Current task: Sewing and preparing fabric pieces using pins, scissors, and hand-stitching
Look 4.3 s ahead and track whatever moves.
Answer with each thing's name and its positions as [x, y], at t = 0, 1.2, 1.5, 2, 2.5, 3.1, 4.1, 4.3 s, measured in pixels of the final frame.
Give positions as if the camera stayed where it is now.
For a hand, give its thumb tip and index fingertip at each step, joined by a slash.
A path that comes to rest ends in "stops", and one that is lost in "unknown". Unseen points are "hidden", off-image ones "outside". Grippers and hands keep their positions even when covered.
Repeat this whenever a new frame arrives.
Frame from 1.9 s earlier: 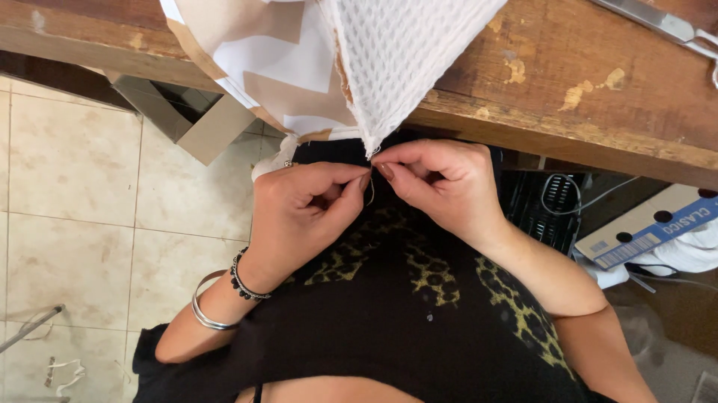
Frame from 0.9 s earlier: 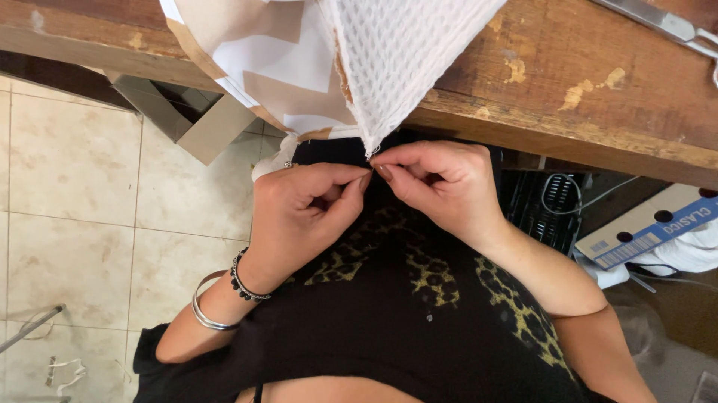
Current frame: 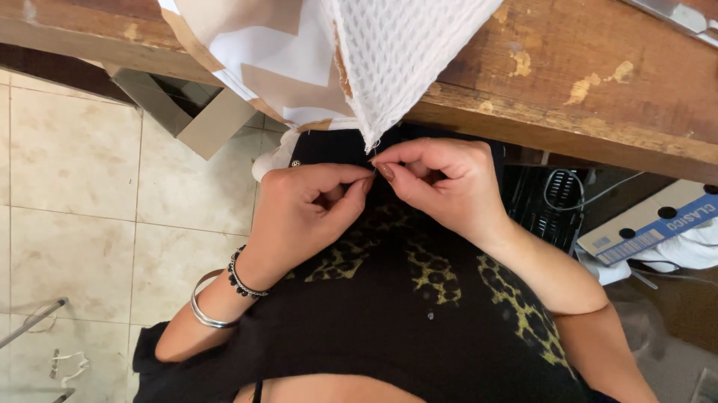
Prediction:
left hand: [360, 184]/[371, 176] [373, 186]/[374, 176] [370, 189]/[373, 185] [368, 191]/[370, 187] [364, 193]/[368, 191] [361, 190]/[367, 176] stops
right hand: [383, 167]/[379, 160] [399, 173]/[377, 169] [387, 174]/[377, 162] [381, 185]/[377, 174] [377, 184]/[374, 175] [381, 183]/[379, 179] [384, 181]/[382, 179] [387, 178]/[383, 176]

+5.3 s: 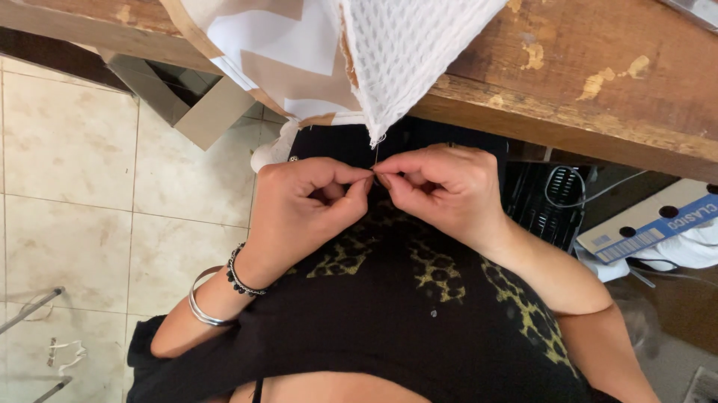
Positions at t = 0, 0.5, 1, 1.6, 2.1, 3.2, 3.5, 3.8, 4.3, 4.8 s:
left hand: [364, 181]/[369, 177] [364, 183]/[369, 177] [364, 183]/[369, 177] [361, 182]/[366, 176] [353, 173]/[358, 167] [347, 169]/[358, 156] [375, 186]/[379, 170] [378, 183]/[384, 172] [374, 186]/[378, 182] [375, 189]/[382, 187]
right hand: [382, 173]/[379, 166] [389, 171]/[387, 163] [383, 173]/[380, 166] [387, 172]/[384, 163] [399, 181]/[399, 175] [391, 184]/[392, 182] [388, 185]/[388, 181] [387, 187]/[388, 185] [391, 172]/[383, 165] [387, 179]/[389, 177]

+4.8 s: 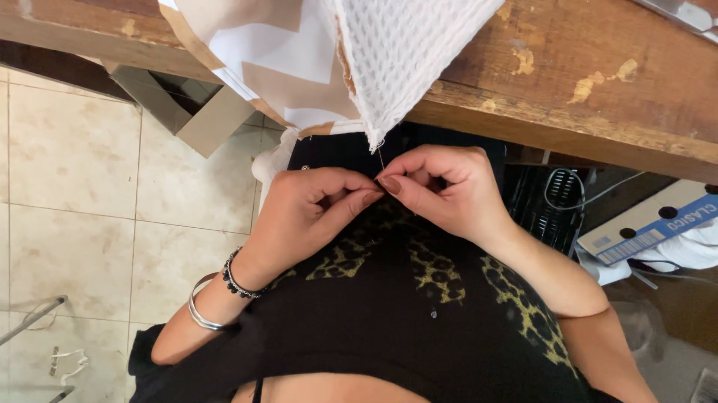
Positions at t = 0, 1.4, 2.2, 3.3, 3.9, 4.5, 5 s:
left hand: [373, 192]/[379, 190] [356, 163]/[368, 152] [365, 171]/[370, 166] [359, 162]/[367, 148] [368, 160]/[374, 156] [364, 162]/[375, 163] [353, 164]/[339, 196]
right hand: [384, 182]/[386, 180] [372, 178]/[378, 170] [386, 156]/[384, 151] [389, 154]/[386, 154] [387, 166]/[382, 168] [397, 151]/[395, 138] [390, 148]/[388, 141]

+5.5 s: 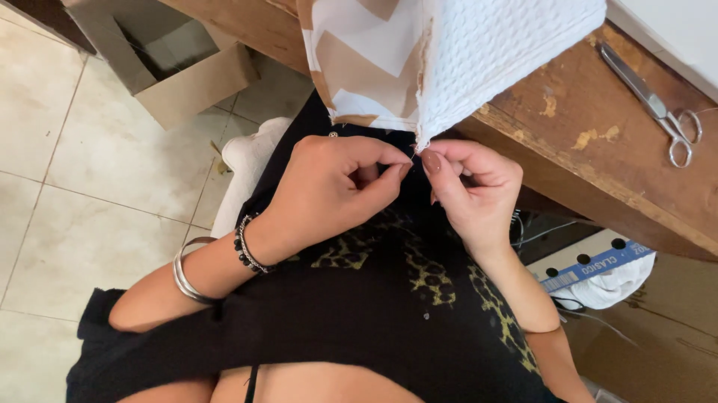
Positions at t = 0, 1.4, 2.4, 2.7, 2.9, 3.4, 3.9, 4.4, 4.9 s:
left hand: [402, 167]/[407, 179] [412, 150]/[413, 167] [397, 156]/[394, 172] [403, 157]/[394, 176] [400, 156]/[392, 175] [412, 154]/[418, 146] [412, 152]/[418, 161] [416, 153]/[417, 164] [415, 150]/[412, 166]
right hand: [427, 154]/[422, 150] [411, 171]/[416, 177] [425, 146]/[422, 151] [414, 150]/[413, 153] [418, 152]/[414, 152] [421, 160]/[417, 164] [419, 166]/[413, 168] [419, 166]/[414, 169] [416, 167]/[414, 175]

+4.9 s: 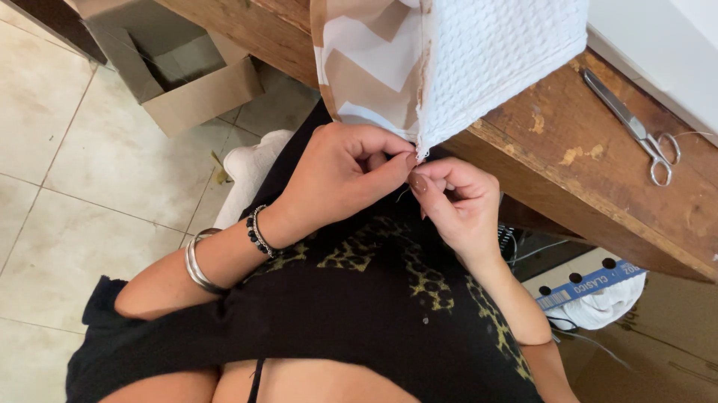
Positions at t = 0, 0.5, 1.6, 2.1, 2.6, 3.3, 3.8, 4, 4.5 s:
thin pale sewing thread: [416, 165] [413, 168] [408, 164] [408, 165] [409, 166] [405, 153] [419, 168] [426, 168] [427, 170]
left hand: [414, 157]/[410, 173] [406, 158]/[409, 159] [391, 156]/[400, 156] [401, 159]/[411, 153] [383, 154]/[396, 155] [381, 164]/[387, 158] [407, 186]/[416, 175] [407, 178]/[427, 177] [398, 192]/[424, 179]
right hand: [414, 175]/[412, 184] [414, 183]/[413, 181] [414, 164]/[417, 161] [414, 169]/[415, 165] [419, 167]/[420, 164] [423, 176]/[423, 161] [418, 182]/[415, 175] [420, 194]/[422, 188] [419, 199]/[419, 200]

